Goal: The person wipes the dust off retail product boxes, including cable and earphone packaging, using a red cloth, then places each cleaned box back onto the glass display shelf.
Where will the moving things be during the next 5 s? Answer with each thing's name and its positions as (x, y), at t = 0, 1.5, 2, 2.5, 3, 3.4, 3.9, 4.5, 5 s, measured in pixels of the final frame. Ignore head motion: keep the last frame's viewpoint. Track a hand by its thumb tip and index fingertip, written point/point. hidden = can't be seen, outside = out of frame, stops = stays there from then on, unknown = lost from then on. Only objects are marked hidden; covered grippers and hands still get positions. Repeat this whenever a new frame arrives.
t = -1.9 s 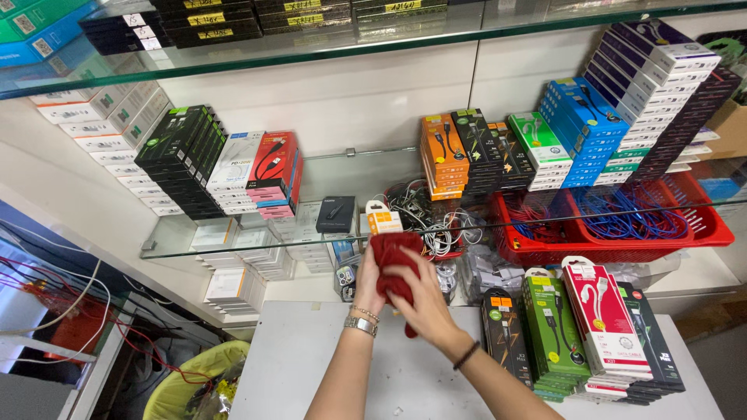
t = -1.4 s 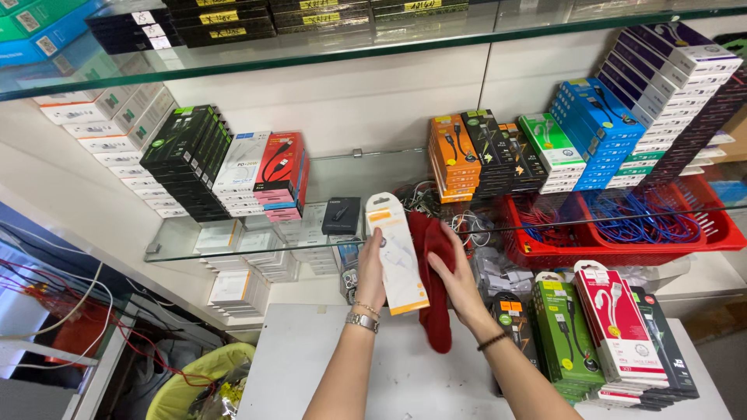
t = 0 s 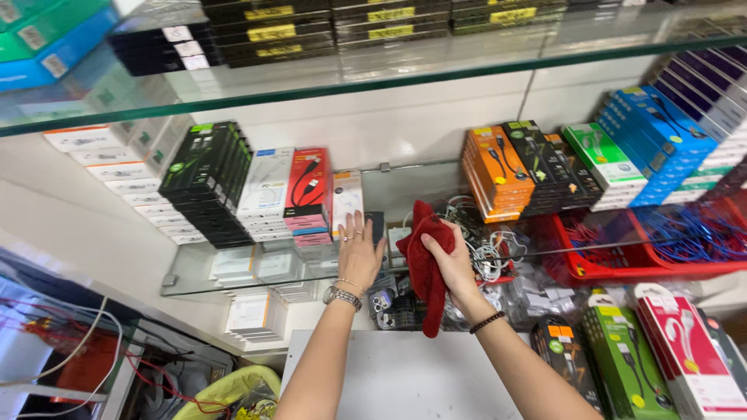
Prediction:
red cloth: (426, 259) (550, 281) (525, 281) (512, 333) (492, 334) (435, 323) (423, 285) (449, 265) (553, 281)
black and orange cable box: (566, 359) (537, 339) (530, 351) (470, 306) (444, 292) (406, 251) (352, 197) (343, 198) (343, 198)
left hand: (385, 238)/(369, 216) (522, 310)/(521, 303) (527, 314)/(510, 297) (437, 272)/(431, 258) (404, 261)/(405, 249) (411, 264)/(376, 239) (379, 228)/(369, 195) (401, 233)/(383, 209) (557, 349)/(530, 341)
right hand: (426, 237)/(433, 222) (564, 284)/(570, 262) (536, 274)/(539, 248) (526, 332)/(525, 307) (504, 333)/(508, 290) (439, 285)/(433, 276) (432, 260)/(428, 254) (469, 238)/(463, 230) (574, 272)/(579, 253)

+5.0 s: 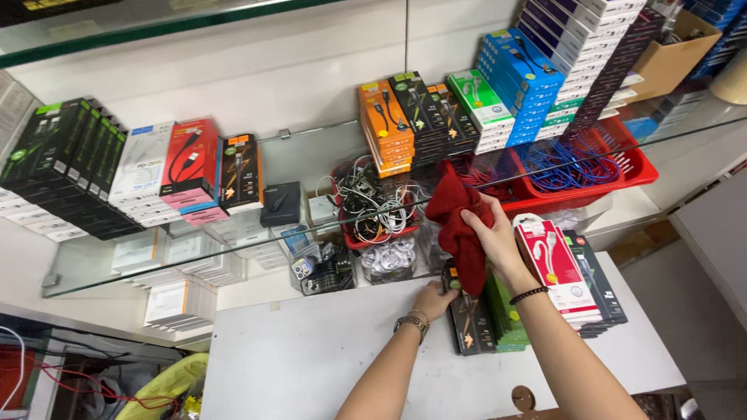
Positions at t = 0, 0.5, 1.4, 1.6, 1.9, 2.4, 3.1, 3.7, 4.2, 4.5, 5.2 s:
red cloth: (458, 224) (436, 282) (396, 218) (385, 257) (380, 251) (374, 291) (365, 331) (365, 331) (365, 331) (374, 348) (449, 249)
black and orange cable box: (469, 315) (416, 264) (401, 296) (362, 265) (342, 270) (330, 273) (293, 263) (231, 162) stops
left hand: (464, 285)/(444, 281) (402, 262)/(418, 255) (387, 254)/(378, 240) (347, 241)/(343, 230) (311, 246)/(322, 230) (302, 250)/(325, 239) (259, 229)/(277, 223) (262, 222)/(242, 196) (284, 236)/(272, 215) (354, 271)/(353, 261) (464, 300)/(439, 299)
right hand: (464, 212)/(470, 194) (431, 287)/(434, 253) (399, 210)/(404, 191) (382, 258)/(385, 237) (385, 254)/(388, 231) (365, 276)/(366, 245) (335, 274)/(328, 253) (262, 186)/(269, 174) (330, 245)/(324, 244) (386, 365)/(363, 326) (456, 252)/(460, 220)

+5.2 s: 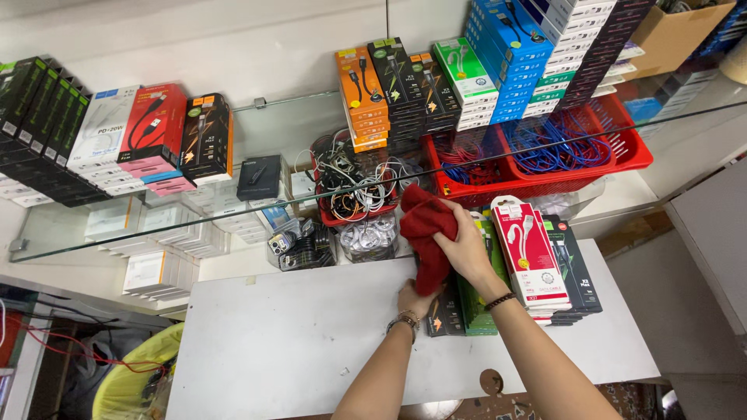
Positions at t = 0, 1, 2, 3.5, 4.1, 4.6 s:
red cloth: (426, 231) (367, 208) (319, 283) (278, 162) (353, 194) (378, 211)
black and orange cable box: (441, 308) (362, 261) (289, 238) (200, 118) (196, 128) (196, 128)
left hand: (446, 283)/(422, 281) (372, 253)/(362, 247) (280, 233)/(300, 219) (243, 160)/(220, 131) (296, 186)/(304, 177) (352, 220)/(348, 217)
right hand: (436, 234)/(442, 201) (374, 218)/(380, 196) (340, 311)/(322, 283) (314, 149)/(317, 141) (393, 171)/(376, 167) (413, 186)/(392, 183)

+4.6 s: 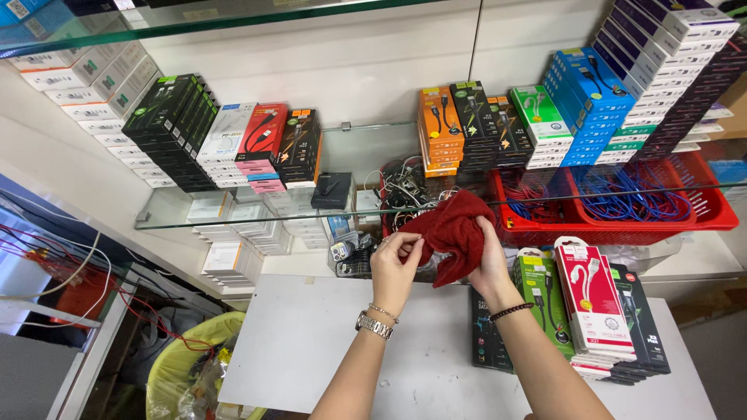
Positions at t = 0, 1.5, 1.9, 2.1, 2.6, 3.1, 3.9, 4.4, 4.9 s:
red cloth: (449, 236) (446, 257) (442, 237) (440, 240) (407, 286) (387, 259) (442, 232) (482, 235) (493, 250)
black and teal data cable box: (487, 333) (444, 311) (432, 294) (426, 287) (362, 242) (349, 232) (370, 181) stops
black and teal data cable box: hidden (486, 329) (486, 329) (486, 329) (486, 329) (486, 329) (486, 329) (490, 332) (471, 304)
left hand: (422, 241)/(418, 238) (414, 269)/(446, 274) (437, 281)/(431, 272) (430, 280)/(424, 270) (350, 235)/(359, 232) (334, 221)/(350, 220) (368, 190)/(353, 178) (488, 312)/(463, 305) (471, 295)/(465, 297)
right hand: (481, 218)/(460, 213) (434, 279)/(438, 253) (437, 235)/(448, 211) (439, 230)/(441, 208) (407, 277)/(413, 254) (383, 263)/(393, 229) (447, 221)/(458, 209) (482, 231)/(501, 214) (494, 246)/(508, 229)

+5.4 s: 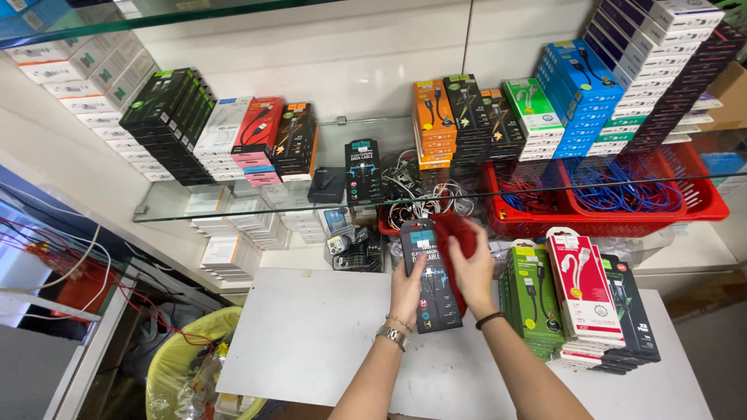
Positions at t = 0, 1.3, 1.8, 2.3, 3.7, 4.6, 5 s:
red cloth: (454, 247) (382, 249) (404, 313) (411, 318) stops
black and orange cable box: (294, 136) (294, 136) (294, 136) (294, 136) (365, 157) (347, 155) (334, 133)
black and teal data cable box: (430, 276) (353, 225) (348, 250) (366, 162) (385, 207) hidden hidden
left hand: (420, 253)/(425, 250) (333, 216)/(347, 207) (321, 227)/(337, 230) (315, 176)/(317, 178) (352, 160)/(350, 167) (348, 176)/(337, 142) (334, 161)/(329, 153)
right hand: (451, 236)/(465, 218) (391, 276)/(386, 246) (402, 306)/(407, 289) (377, 177)/(391, 156) (378, 164)/(392, 161) (360, 184)/(385, 131) (347, 169)/(367, 143)

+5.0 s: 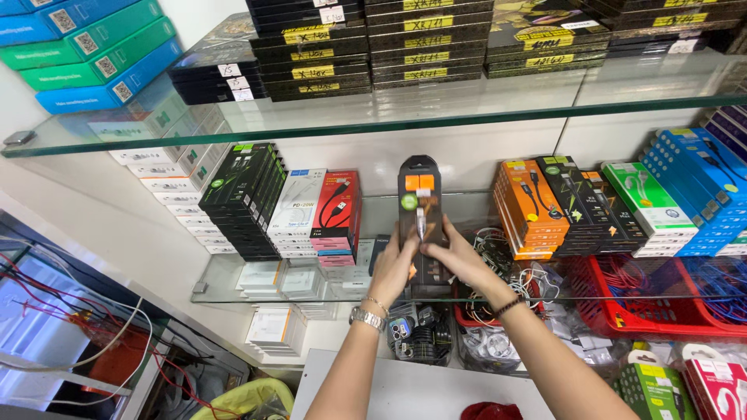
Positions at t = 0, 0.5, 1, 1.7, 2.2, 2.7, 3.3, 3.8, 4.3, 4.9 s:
red cloth: (490, 413) (490, 413) (490, 413) (490, 413) (490, 413) outside (503, 342) (521, 320) (492, 371) (468, 402)
black and orange cable box: (420, 216) (380, 206) (372, 206) stops
green cable box: (656, 394) (656, 394) (656, 394) (656, 394) outside (491, 374) (483, 363) (505, 350) (433, 322) (421, 310)
left hand: (413, 242)/(400, 227) (372, 262)/(357, 258) (362, 224)/(373, 217) (548, 314)/(554, 314) (658, 419)/(635, 390) (488, 370)/(478, 348) (452, 330)/(477, 322) (504, 364)/(493, 348) (427, 309)/(418, 291) (401, 294)/(411, 298)
right hand: (425, 250)/(441, 219) (387, 212)/(388, 229) (410, 214)/(408, 218) (569, 312)/(563, 312) (635, 353)/(620, 340) outside/(500, 384) (497, 370)/(496, 331) (515, 305)/(512, 282) (482, 363)/(486, 333) (464, 419)/(460, 377)

